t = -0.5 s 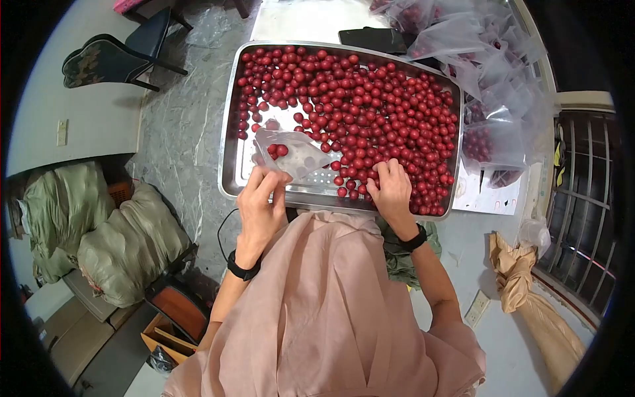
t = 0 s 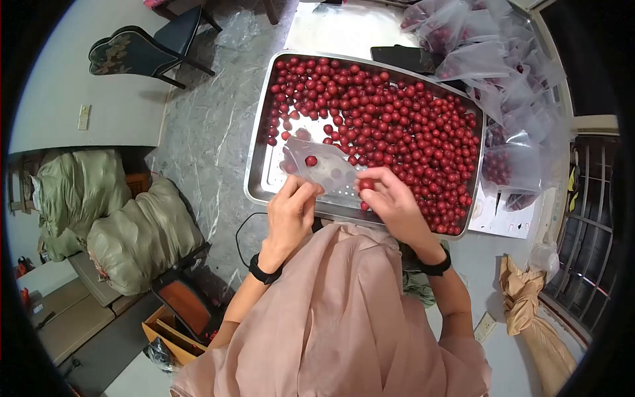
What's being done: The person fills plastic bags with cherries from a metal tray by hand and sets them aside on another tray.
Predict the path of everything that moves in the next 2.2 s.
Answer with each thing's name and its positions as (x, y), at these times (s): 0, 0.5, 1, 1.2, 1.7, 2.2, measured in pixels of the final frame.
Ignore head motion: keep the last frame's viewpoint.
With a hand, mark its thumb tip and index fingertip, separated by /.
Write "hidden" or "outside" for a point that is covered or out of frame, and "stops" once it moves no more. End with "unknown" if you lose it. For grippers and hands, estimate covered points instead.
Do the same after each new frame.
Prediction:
handful of red cherries: (366, 185) (319, 175) hidden hidden hidden hidden
left hand: (310, 196)/(317, 191) (308, 204)/(318, 199) (308, 200)/(316, 197) (306, 202)/(314, 197) (300, 187)/(310, 184) (300, 183)/(308, 178)
right hand: (362, 193)/(356, 178) (313, 170)/(305, 161) (302, 149)/(296, 142) (296, 150)/(300, 139) (396, 181)/(385, 174) (385, 198)/(383, 175)

